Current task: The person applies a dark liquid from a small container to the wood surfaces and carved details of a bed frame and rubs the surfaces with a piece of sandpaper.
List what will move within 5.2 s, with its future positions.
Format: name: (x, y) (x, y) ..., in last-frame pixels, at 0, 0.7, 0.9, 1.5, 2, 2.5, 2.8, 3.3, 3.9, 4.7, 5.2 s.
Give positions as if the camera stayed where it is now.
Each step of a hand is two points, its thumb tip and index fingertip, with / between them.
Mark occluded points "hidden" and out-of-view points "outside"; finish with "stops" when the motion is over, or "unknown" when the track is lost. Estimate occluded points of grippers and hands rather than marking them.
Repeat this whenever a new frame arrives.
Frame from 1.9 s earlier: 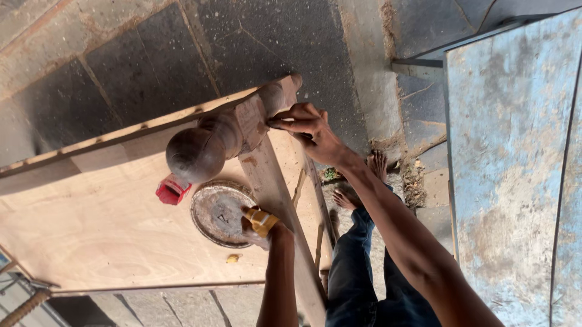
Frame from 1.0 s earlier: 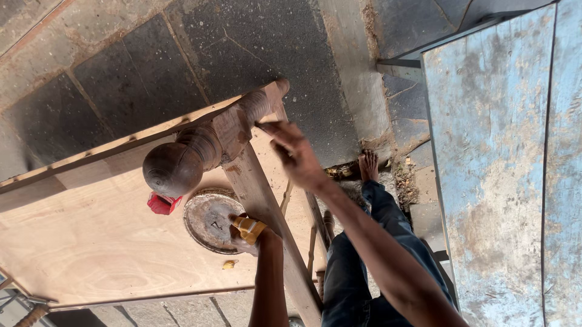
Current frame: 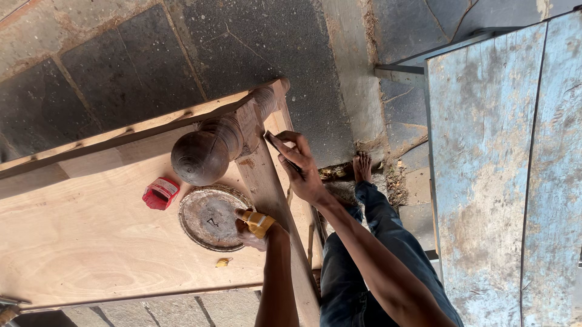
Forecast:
small dark flat piece of sandpaper: (281, 153) (285, 145) (280, 158) (289, 140) (289, 142) (273, 148) (279, 147) (280, 142) (270, 148) (284, 143) (289, 158)
right hand: (277, 157)/(269, 142) (288, 152)/(271, 141) (278, 160)/(261, 151) (291, 147)/(272, 137) (297, 156)/(285, 141) (282, 165)/(266, 147) (292, 163)/(266, 147) (304, 156)/(279, 140) (281, 165)/(261, 149) (286, 148)/(274, 136) (296, 165)/(290, 153)

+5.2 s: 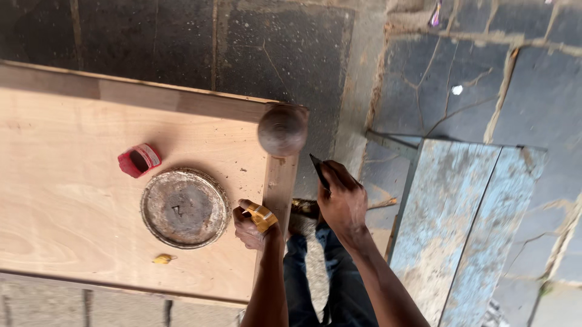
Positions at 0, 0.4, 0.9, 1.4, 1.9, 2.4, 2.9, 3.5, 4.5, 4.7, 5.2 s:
small dark flat piece of sandpaper: (319, 171) (283, 175) (236, 198) (203, 215) (178, 227) (185, 200) hidden hidden hidden hidden hidden
left hand: (242, 201)/(255, 217) (236, 201)/(247, 208) (222, 299)/(227, 298) (220, 300)/(225, 300) (226, 303)/(232, 303) (219, 310)/(220, 313) (227, 307)/(232, 309) (225, 309)/(229, 311) (230, 308)/(235, 309) stops
right hand: (324, 179)/(321, 167) (293, 187)/(279, 164) (232, 174)/(223, 165) (242, 148)/(246, 140) (182, 223)/(172, 228) (182, 200)/(183, 195) (241, 148)/(243, 131) (258, 169)/(255, 154) (251, 145)/(252, 125) stops

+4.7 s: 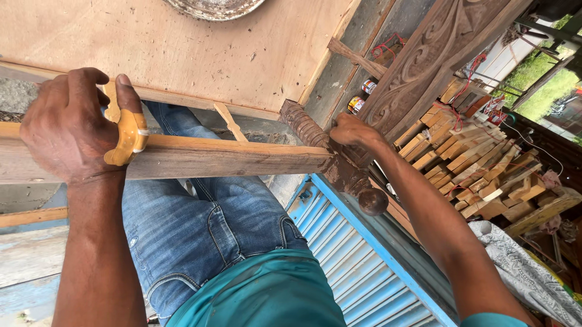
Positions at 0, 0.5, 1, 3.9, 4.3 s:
small dark flat piece of sandpaper: hidden hidden hidden (355, 147) (367, 169)
left hand: (108, 87)/(101, 93) (111, 88)/(101, 92) (109, 89)/(100, 93) (93, 91)/(75, 98) (102, 91)/(84, 94)
right hand: (339, 134)/(341, 128) (338, 133)/(341, 129) (335, 125)/(340, 120) (358, 154)/(349, 144) (369, 173)/(365, 166)

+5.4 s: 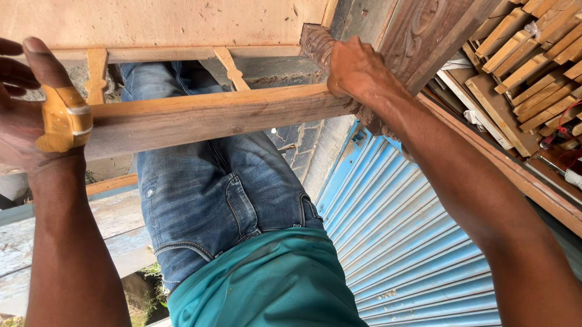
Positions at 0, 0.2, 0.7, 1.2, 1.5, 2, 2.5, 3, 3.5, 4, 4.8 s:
small dark flat piece of sandpaper: hidden hidden hidden hidden hidden (367, 137) (368, 114) (371, 110) (357, 114) (362, 107) (353, 111)
left hand: (46, 77)/(39, 74) (43, 79)/(44, 82) (41, 71)/(38, 69) (37, 63)/(28, 69) (37, 66)/(36, 72) (46, 64)/(31, 75) (60, 57)/(39, 74) (71, 52)/(51, 75) (87, 47)/(59, 68) (89, 49)/(64, 69) (89, 45)/(68, 71)
right hand: (348, 76)/(347, 79) (345, 75)/(346, 76) (346, 63)/(349, 62) (350, 138)/(355, 121) (338, 161)/(367, 107) (367, 136)/(370, 128) (365, 120)/(371, 106) (368, 113)/(379, 94) (338, 129)/(381, 105) (342, 109)/(386, 88) (334, 120)/(373, 98)

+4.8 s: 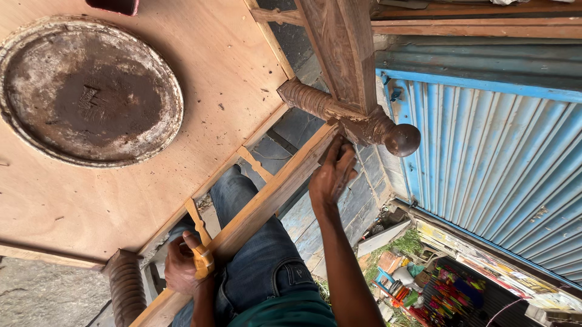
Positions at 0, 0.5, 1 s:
small dark flat piece of sandpaper: (336, 153) (334, 138) (377, 109)
right hand: (328, 165)/(343, 137) (322, 146)/(336, 121) (374, 116)/(368, 102)

